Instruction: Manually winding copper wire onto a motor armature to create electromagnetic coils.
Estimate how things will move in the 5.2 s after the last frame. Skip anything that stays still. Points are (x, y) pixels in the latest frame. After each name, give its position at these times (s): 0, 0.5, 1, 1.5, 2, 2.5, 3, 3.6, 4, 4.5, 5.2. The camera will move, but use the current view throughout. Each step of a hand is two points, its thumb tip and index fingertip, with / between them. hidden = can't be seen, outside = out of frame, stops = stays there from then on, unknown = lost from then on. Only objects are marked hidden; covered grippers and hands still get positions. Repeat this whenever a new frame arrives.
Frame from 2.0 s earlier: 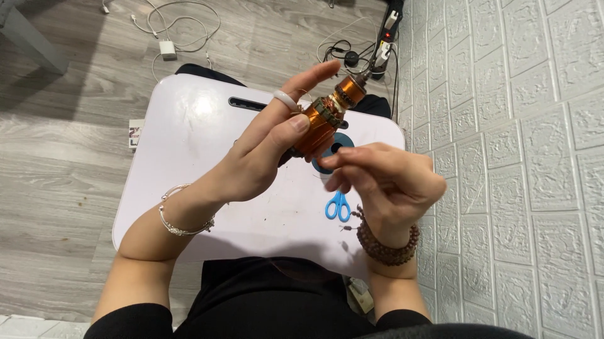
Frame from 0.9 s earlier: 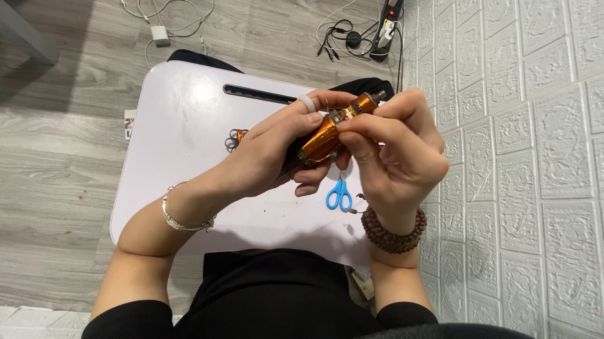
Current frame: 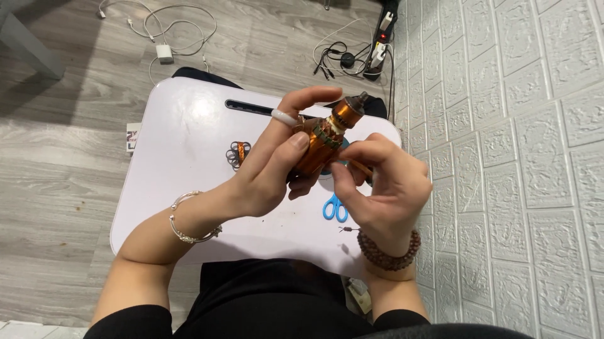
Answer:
copper-wound motor armature: (321, 144) (323, 149) (317, 142) (312, 146) (315, 150) (316, 153) (309, 144) (311, 153) (313, 153) (309, 150) (314, 158)
thin copper wire strand: (357, 168) (350, 174) (347, 166) (330, 162) (333, 181) (324, 174) (332, 205) (326, 185) (322, 177) (323, 182) (314, 185)
left hand: (308, 134)/(340, 96) (310, 157)/(330, 105) (301, 145)/(323, 93) (296, 148)/(319, 95) (301, 159)/(319, 104) (298, 159)/(324, 105) (289, 134)/(320, 86) (295, 164)/(311, 107) (297, 161)/(313, 107) (292, 159)/(305, 105) (296, 167)/(312, 111)
right hand: (337, 159)/(343, 158) (337, 169)/(341, 150) (336, 169)/(342, 159) (328, 163)/(335, 152) (326, 168)/(331, 158) (322, 169)/(328, 169) (324, 169)/(326, 159) (323, 177)/(331, 167) (323, 173)/(334, 167) (324, 178)/(327, 165) (320, 179)/(331, 175)

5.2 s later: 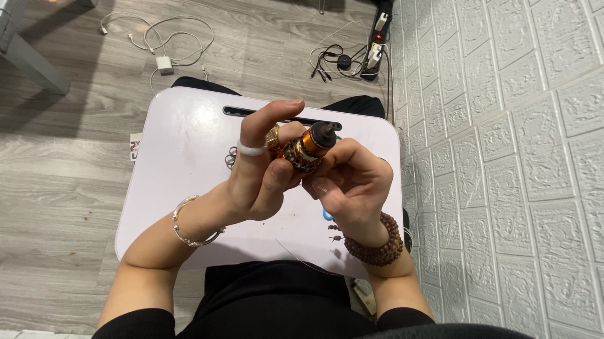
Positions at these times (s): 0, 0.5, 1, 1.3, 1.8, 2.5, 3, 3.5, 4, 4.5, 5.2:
copper-wound motor armature: (301, 155) (296, 144) (311, 144) (310, 144) (314, 156) (308, 159) (311, 167) (348, 178) (337, 182) (338, 178) (344, 172)
thin copper wire strand: (307, 184) (319, 176) (321, 160) (365, 168) (404, 165) (333, 169) (296, 171) (380, 222) (314, 197) (324, 192) (311, 230)
left hand: (284, 165)/(298, 111) (276, 139)/(297, 88) (297, 128)/(326, 94) (299, 123)/(330, 101) (312, 131)/(347, 121) (312, 127)/(347, 123) (311, 141)/(348, 135) (318, 178)/(325, 136) (322, 192)/(319, 179) (316, 182)/(312, 170) (325, 182)/(329, 166)
right hand: (313, 177)/(323, 173) (307, 187)/(320, 164) (328, 159)/(324, 155) (333, 152)/(332, 151) (349, 142)/(351, 140) (328, 156)/(344, 83) (346, 141)/(336, 137) (403, 143)/(381, 154) (391, 160)/(377, 165) (399, 152)/(380, 163) (413, 160)/(392, 160)

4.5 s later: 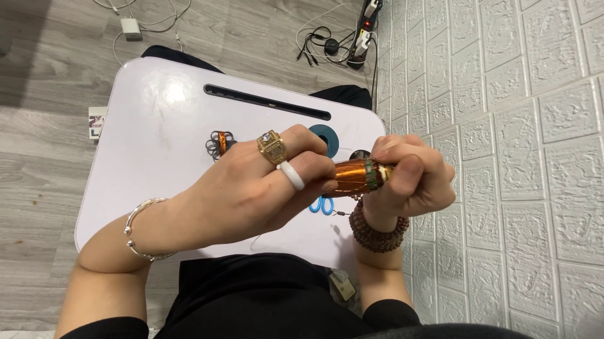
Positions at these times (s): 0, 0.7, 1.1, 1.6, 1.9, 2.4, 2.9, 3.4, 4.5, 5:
copper-wound motor armature: (349, 177) (357, 172) (348, 170) (342, 176) (341, 175) (346, 172) (359, 168) (350, 169) (347, 161) (369, 155)
thin copper wire strand: (340, 194) (325, 234) (360, 262) (281, 268) (258, 235) (329, 189) (328, 235) (335, 271) (314, 112) (304, 188)
left hand: (333, 183)/(327, 169) (340, 182)/(348, 167) (334, 174)/(327, 170) (315, 185)/(316, 177) (316, 188)/(319, 180) (317, 185)/(319, 174) (335, 185)/(339, 177) (334, 177)/(327, 170) (331, 171)/(326, 163) (279, 200)/(274, 201)
right hand: (412, 153)/(388, 161) (430, 163)/(402, 160) (416, 169)/(393, 162) (397, 153)/(373, 158) (394, 142)/(367, 156) (406, 135)/(377, 148) (428, 140)/(394, 151) (417, 150)/(387, 154) (414, 136)/(380, 144) (440, 124)/(402, 135)

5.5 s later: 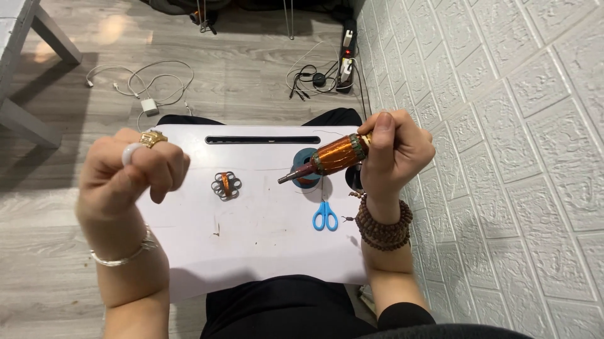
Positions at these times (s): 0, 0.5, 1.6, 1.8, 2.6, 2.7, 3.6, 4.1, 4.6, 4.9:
copper-wound motor armature: (336, 154) (333, 160) (327, 172) (325, 174) (324, 174) (324, 176) (338, 179) (359, 146) (331, 163) (331, 168)
thin copper wire strand: (241, 169) (244, 143) (293, 239) (288, 241) (288, 240) (291, 246) (277, 192) (293, 210) (309, 228) (293, 234)
left hand: (141, 168)/(154, 200) (192, 119)/(192, 112) (291, 184)/(290, 180) (290, 185)/(290, 181) (290, 184)/(285, 176) (296, 186)/(286, 177) (277, 189)/(263, 187) (186, 194)/(221, 152) (305, 179)/(303, 172) (304, 181)/(302, 175)
right hand: (387, 118)/(365, 134) (378, 130)/(362, 140) (380, 144)/(363, 152) (379, 148)/(363, 154) (379, 148)/(364, 155) (378, 150)/(364, 156) (399, 148)/(381, 161) (401, 108)/(386, 127) (377, 133)/(364, 142) (385, 140)/(373, 146)

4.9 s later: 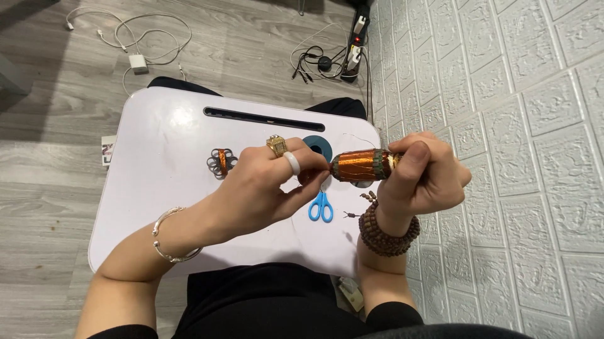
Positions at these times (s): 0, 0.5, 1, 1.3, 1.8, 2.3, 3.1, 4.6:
copper-wound motor armature: (356, 166) (352, 171) (352, 166) (354, 167) (352, 171) (332, 171) (323, 176) (315, 153)
thin copper wire strand: (310, 231) (295, 236) (294, 233) (291, 237) (294, 242) (284, 252) (294, 237) (296, 161)
left hand: (327, 176)/(325, 169) (321, 177)/(321, 171) (318, 173)/(318, 168) (318, 178)/(319, 173) (317, 178)/(316, 173) (326, 180)/(319, 175) (312, 183)/(306, 180) (301, 160)/(294, 171)
right hand: (424, 145)/(401, 148) (418, 153)/(395, 154) (419, 144)/(393, 149) (423, 139)/(392, 149) (422, 146)/(392, 154) (377, 158)/(363, 161) (346, 160)/(341, 166) (344, 118)/(340, 141)

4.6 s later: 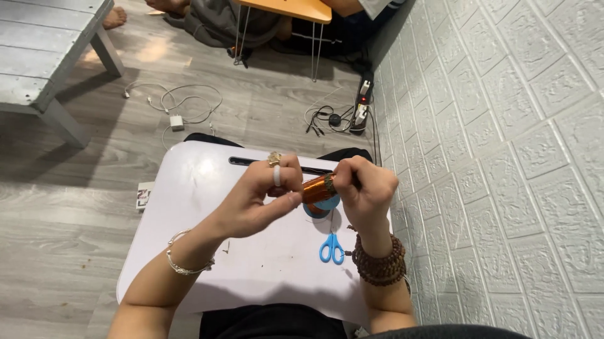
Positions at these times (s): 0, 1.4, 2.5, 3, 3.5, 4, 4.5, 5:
copper-wound motor armature: (317, 189) (331, 179) (363, 189) (366, 197) (341, 205) (337, 199) (334, 200) (338, 195)
thin copper wire strand: (300, 195) (290, 181) (238, 208) (253, 190) (330, 214) (324, 207) (328, 201) (330, 201)
left hand: (305, 194)/(299, 204) (254, 191)/(260, 200) (30, 186)/(46, 199) (74, 171)/(113, 157) (328, 214)/(325, 204) (316, 201)/(317, 198) (322, 197)/(322, 191) (313, 201)/(336, 192)
right hand: (340, 161)/(338, 180) (364, 149)/(354, 169) (406, 157)/(386, 172) (409, 160)/(388, 177) (378, 169)/(362, 188) (372, 166)/(359, 185) (363, 166)/(352, 186) (369, 163)/(359, 181)

